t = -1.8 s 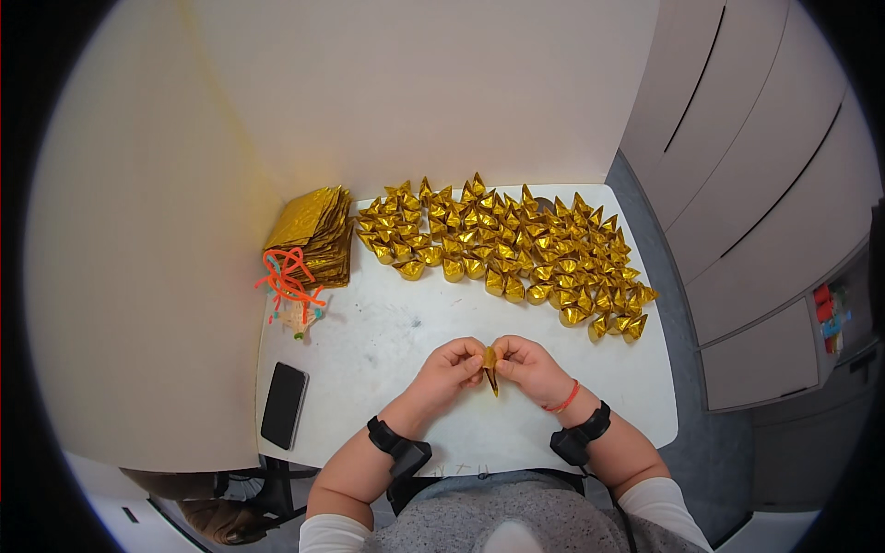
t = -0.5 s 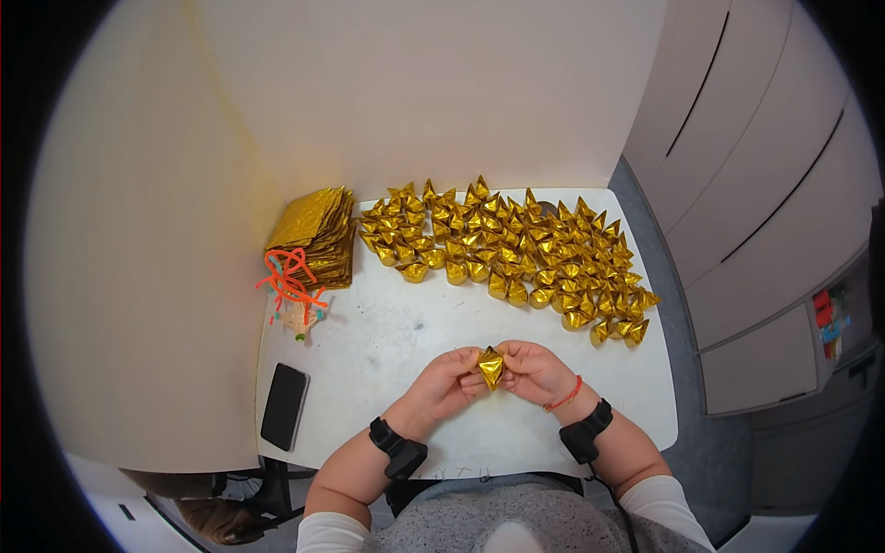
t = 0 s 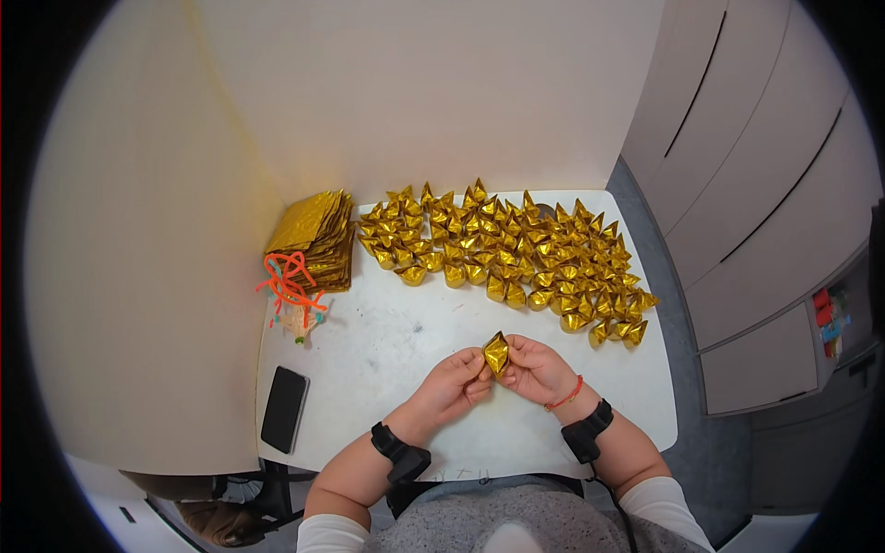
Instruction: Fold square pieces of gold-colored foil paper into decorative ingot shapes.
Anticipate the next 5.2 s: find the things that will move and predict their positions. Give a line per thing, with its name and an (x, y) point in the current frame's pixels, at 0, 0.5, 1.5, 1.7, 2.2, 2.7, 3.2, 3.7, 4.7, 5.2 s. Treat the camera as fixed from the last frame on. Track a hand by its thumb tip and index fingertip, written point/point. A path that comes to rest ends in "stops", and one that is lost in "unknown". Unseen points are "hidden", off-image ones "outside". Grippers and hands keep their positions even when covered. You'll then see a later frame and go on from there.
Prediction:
gold foil paper ingot: (496, 355) (494, 356) (431, 315) (430, 298) (439, 289) stops
gold foil paper sheet: (301, 221) (301, 221) (301, 221) (301, 221) (301, 221) (301, 221) (312, 215) (308, 215) (469, 339) (477, 375)
left hand: (479, 353)/(485, 364) (475, 355)/(479, 361) (449, 324)/(422, 299) (446, 308)/(419, 284) (451, 294)/(423, 283) (404, 259)/(383, 258) (319, 231)/(304, 227) (304, 233)/(299, 237) (414, 339)/(413, 340) (442, 345)/(436, 330)
right hand: (511, 348)/(495, 347) (508, 349)/(490, 350) (508, 334)/(496, 337) (509, 331)/(498, 336) (506, 331)/(496, 337) (511, 330)/(502, 337) (505, 332)/(495, 341) (501, 334)/(492, 342) (509, 354)/(527, 322) (507, 386)/(506, 384)

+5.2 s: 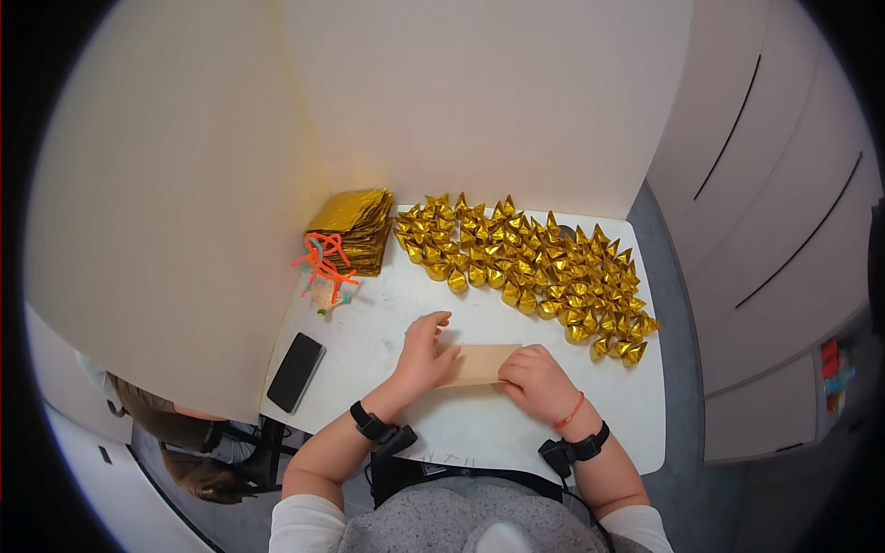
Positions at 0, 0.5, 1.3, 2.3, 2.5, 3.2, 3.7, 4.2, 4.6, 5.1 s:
gold foil paper sheet: (480, 365) (486, 358) (494, 352) (492, 362) (493, 362) (489, 363) (492, 364) stops
left hand: (454, 338)/(450, 323) (468, 354)/(467, 334) (479, 375)/(487, 359) (484, 385)/(485, 379) (487, 382)/(489, 376) (482, 386)/(493, 377) (494, 386)/(494, 372) (490, 388)/(492, 369) (493, 388)/(493, 370) (500, 386)/(491, 368)
right hand: (507, 383)/(506, 380) (507, 370)/(510, 342) (513, 366)/(513, 344) (514, 381)/(514, 375) (511, 378)/(512, 374) (501, 368)/(511, 354) (503, 370)/(509, 357) (519, 361)/(532, 352) (510, 366)/(516, 364) (506, 370)/(511, 365)

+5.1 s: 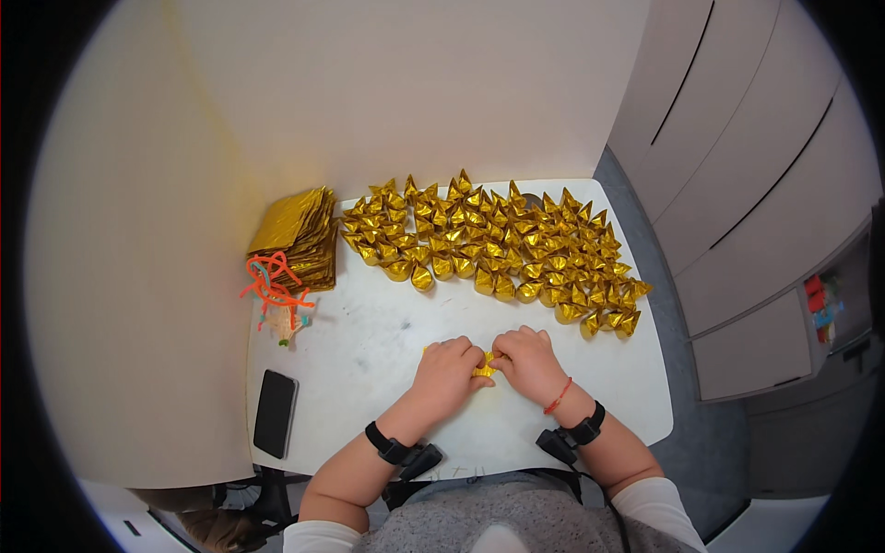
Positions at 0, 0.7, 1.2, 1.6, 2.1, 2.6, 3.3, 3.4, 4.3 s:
gold foil paper sheet: (484, 365) (477, 355) (466, 370) (475, 364) (477, 366) (477, 369) (479, 364) (481, 361) (475, 366)
left hand: (491, 382)/(478, 365) (446, 359)/(446, 349) (459, 372)/(463, 368) (455, 369)/(461, 365) (467, 368)/(468, 351) (468, 367)/(472, 351) (469, 370)/(473, 361) (471, 371)/(476, 363) (461, 384)/(461, 377)
right hand: (494, 363)/(498, 357) (462, 408)/(462, 394) (468, 409)/(458, 395) (483, 369)/(495, 347) (483, 370)/(491, 348) (482, 372)/(484, 352) (497, 359)/(489, 349) (503, 367)/(490, 362) (483, 359)/(494, 349)

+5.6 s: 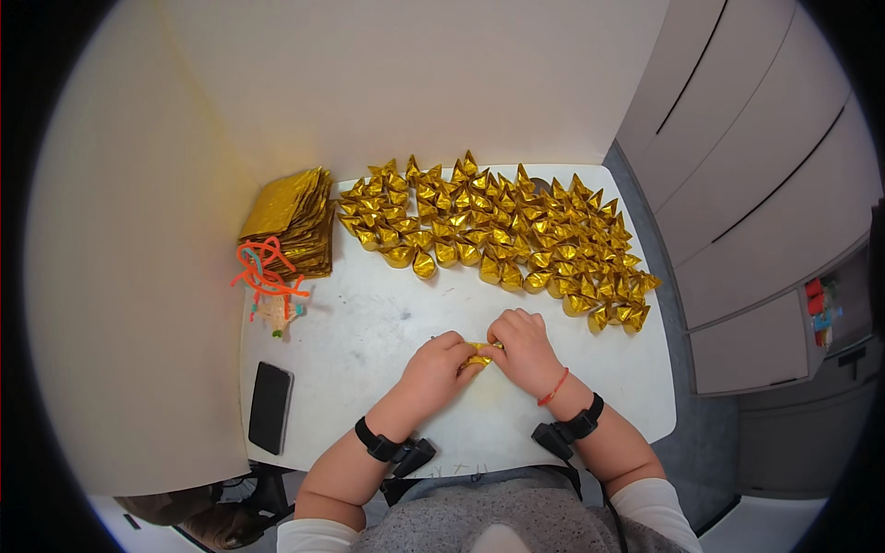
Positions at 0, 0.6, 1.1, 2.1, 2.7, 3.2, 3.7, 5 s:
left hand: (477, 369)/(477, 355) (479, 369)/(474, 353) (478, 368)/(472, 351) (465, 372)/(464, 345) (449, 363)/(448, 350) (464, 367)/(470, 360) (468, 369)/(468, 362) (467, 355)/(459, 349)
right hand: (484, 351)/(493, 342) (482, 355)/(498, 341) (506, 337)/(519, 335) (482, 361)/(490, 353) (480, 364)/(476, 338) (498, 352)/(492, 353) (485, 370)/(489, 368) (483, 357)/(492, 354)

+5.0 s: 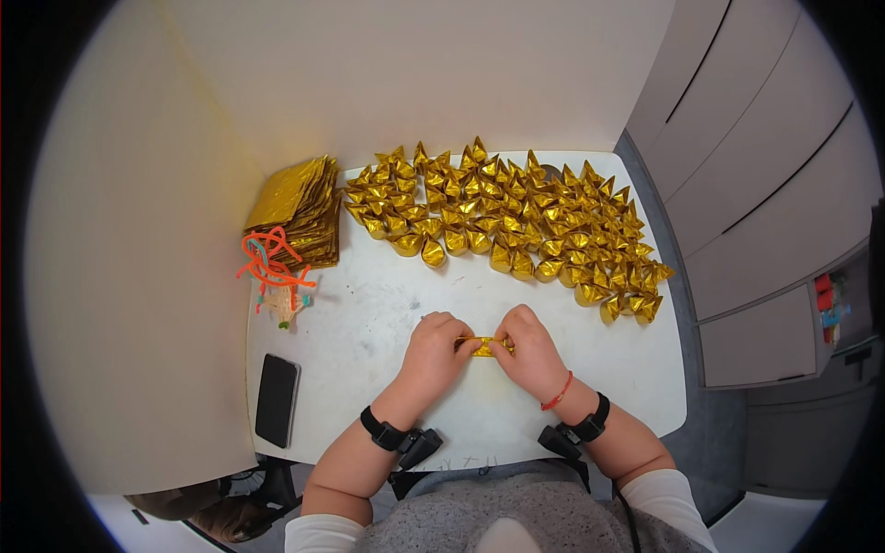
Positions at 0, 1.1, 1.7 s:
left hand: (477, 345)/(469, 340) (478, 347)/(475, 344) (479, 331)/(473, 310)

